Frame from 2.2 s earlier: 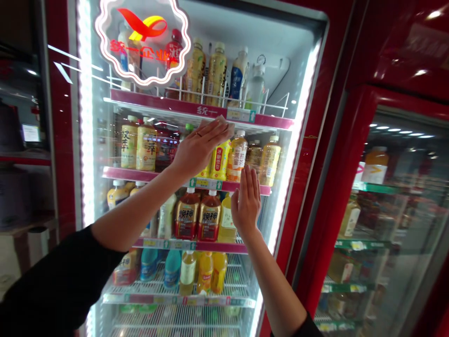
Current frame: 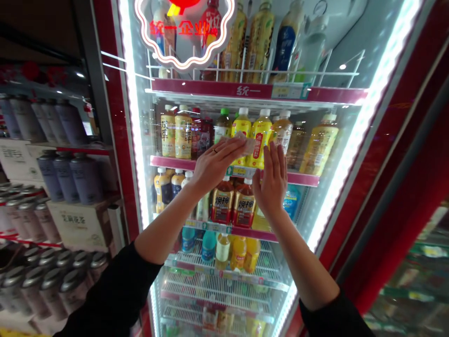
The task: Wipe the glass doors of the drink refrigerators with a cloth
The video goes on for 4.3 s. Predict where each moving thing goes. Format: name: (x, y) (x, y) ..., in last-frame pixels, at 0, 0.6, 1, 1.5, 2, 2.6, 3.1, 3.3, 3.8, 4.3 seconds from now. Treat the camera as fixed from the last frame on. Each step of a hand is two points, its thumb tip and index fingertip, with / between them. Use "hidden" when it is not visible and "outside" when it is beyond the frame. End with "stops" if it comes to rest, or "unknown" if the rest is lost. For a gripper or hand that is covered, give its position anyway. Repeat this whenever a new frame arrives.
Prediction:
small white wiping cloth: (245, 145) (217, 129) (220, 147) (205, 136) (199, 130) (181, 128) (159, 125) (161, 125) (136, 116) (122, 105)
left hand: (227, 156)/(250, 141) (205, 144)/(223, 126) (208, 160)/(226, 146) (197, 157)/(208, 142) (188, 151)/(205, 136) (170, 145)/(188, 133) (149, 141)/(165, 125) (153, 141)/(170, 127) (132, 135)/(145, 118) (127, 127)/(132, 103)
right hand: (260, 170)/(270, 144) (236, 173)/(237, 151) (240, 173)/(234, 151) (204, 170)/(204, 148) (207, 172)/(204, 147) (182, 164)/(181, 144) (180, 165)/(174, 143) (175, 163)/(169, 141) (170, 162)/(157, 139) (169, 161)/(153, 140)

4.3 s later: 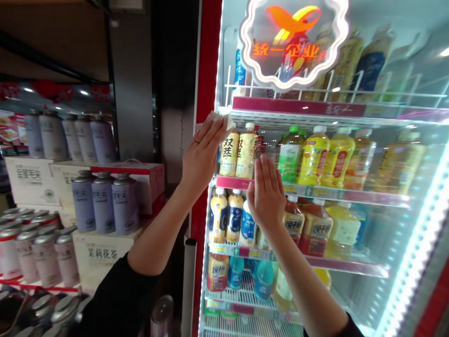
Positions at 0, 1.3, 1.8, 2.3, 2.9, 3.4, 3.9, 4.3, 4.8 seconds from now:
small white wiping cloth: (217, 123) (212, 119) (201, 161) (195, 151) (206, 153) (206, 149) (203, 157) (206, 146) (227, 147)
left hand: (213, 145)/(231, 120) (214, 141)/(225, 118) (200, 172)/(194, 144) (193, 186)/(182, 164) (195, 195)/(195, 175) (204, 204)/(204, 179) (204, 208)/(205, 182) stops
right hand: (254, 182)/(262, 161) (276, 187)/(289, 164) (205, 172)/(199, 153) (202, 155)/(185, 149) (210, 160)/(198, 152) (204, 163)/(197, 151) (208, 169)/(196, 158) (212, 157)/(198, 147) (233, 160)/(218, 148)

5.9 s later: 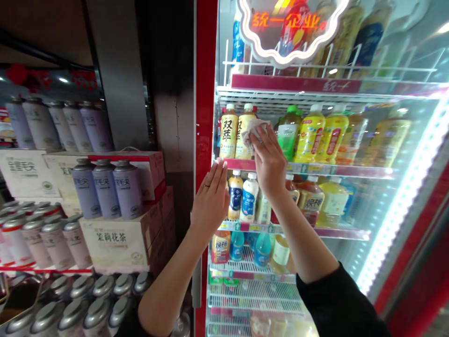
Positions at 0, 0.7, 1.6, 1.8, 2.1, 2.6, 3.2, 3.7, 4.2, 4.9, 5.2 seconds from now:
small white wiping cloth: (255, 134) (235, 126) (273, 119) (261, 135) (283, 121) (298, 127) (310, 127) (327, 132) (331, 142) (354, 133) (343, 151)
left hand: (223, 188)/(226, 161) (220, 188)/(222, 162) (242, 183)/(251, 155) (248, 182)/(258, 154) (256, 178)/(267, 149) (267, 182)/(281, 154) (278, 180)/(298, 154) (289, 182)/(308, 155) (299, 181)/(322, 154) (313, 180)/(342, 152) (313, 181)/(343, 154)
right hand: (257, 147)/(248, 128) (239, 140)/(223, 123) (274, 133)/(265, 115) (266, 150)/(254, 134) (287, 135)/(279, 117) (299, 141)/(292, 124) (310, 139)/(307, 123) (326, 146)/(320, 130) (330, 154)/(324, 140) (351, 144)/(349, 128) (342, 165)/(342, 150)

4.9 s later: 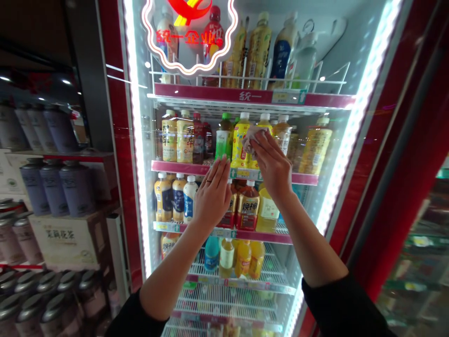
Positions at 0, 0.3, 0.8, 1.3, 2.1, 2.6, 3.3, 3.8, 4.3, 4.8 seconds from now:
small white wiping cloth: (255, 140) (245, 157) (245, 149) (249, 139) (255, 159) (264, 145) (278, 154) (276, 162) (291, 150) (302, 149)
left hand: (225, 184)/(230, 159) (228, 185)/(234, 160) (225, 185)/(236, 160) (227, 185)/(234, 161) (235, 185)/(240, 159) (248, 186)/(259, 160) (249, 185)/(259, 160) (251, 187)/(258, 160) (268, 185)/(276, 160) (268, 185)/(279, 158)
right hand: (257, 151)/(247, 136) (250, 171)/(239, 157) (248, 163)/(237, 148) (252, 153)/(243, 135) (260, 171)/(249, 157) (269, 158)/(260, 143) (280, 167)/(274, 153) (279, 175)/(271, 163) (293, 164)/(283, 151) (306, 162)/(298, 147)

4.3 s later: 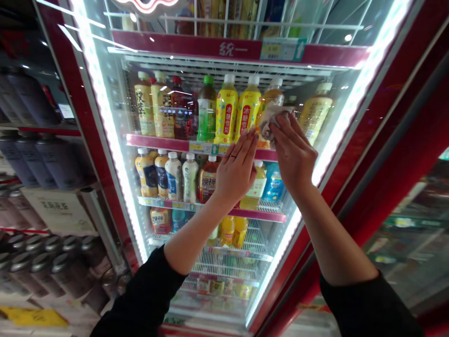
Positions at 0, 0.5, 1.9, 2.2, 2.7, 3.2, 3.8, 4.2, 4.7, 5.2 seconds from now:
small white wiping cloth: (274, 122) (287, 120) (353, 113) (349, 135) (360, 143) (341, 154) (335, 158) (337, 155) (324, 156) (331, 143)
left hand: (248, 162)/(258, 134) (248, 162)/(260, 131) (275, 172)/(295, 148) (275, 172)/(296, 148) (275, 173)/(293, 148) (273, 173)/(287, 148) (271, 174)/(284, 148) (272, 174)/(288, 150) (273, 173)/(287, 149) (274, 174)/(290, 150)
right hand: (275, 139)/(265, 123) (290, 137)/(282, 117) (346, 133)/(350, 111) (347, 152)/(346, 134) (351, 158)/(344, 140) (337, 168)/(329, 154) (334, 170)/(326, 154) (339, 167)/(332, 151) (324, 170)/(317, 154) (330, 159)/(322, 139)

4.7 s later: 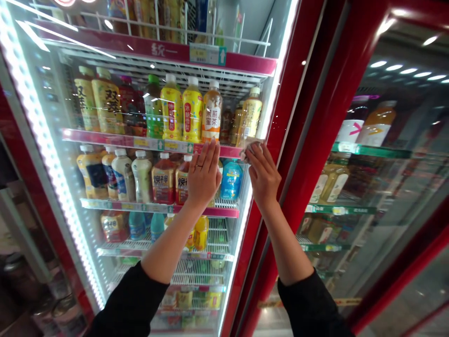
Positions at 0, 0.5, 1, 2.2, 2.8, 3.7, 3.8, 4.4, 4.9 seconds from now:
small white wiping cloth: (252, 149) (254, 137) (253, 135) (210, 134) (205, 140) (197, 127) (187, 125) (171, 124) (167, 122)
left hand: (215, 167)/(219, 143) (215, 168)/(219, 143) (215, 168)/(218, 143) (180, 167)/(179, 144) (180, 167)/(175, 144) (163, 161)/(154, 135) (162, 161)/(154, 135) (136, 160)/(126, 134) (138, 161)/(125, 134)
right hand: (255, 163)/(244, 146) (258, 152)/(246, 133) (254, 151)/(244, 133) (216, 153)/(202, 134) (211, 156)/(195, 139) (200, 142)/(187, 125) (192, 140)/(177, 122) (179, 141)/(159, 121) (175, 139)/(154, 118)

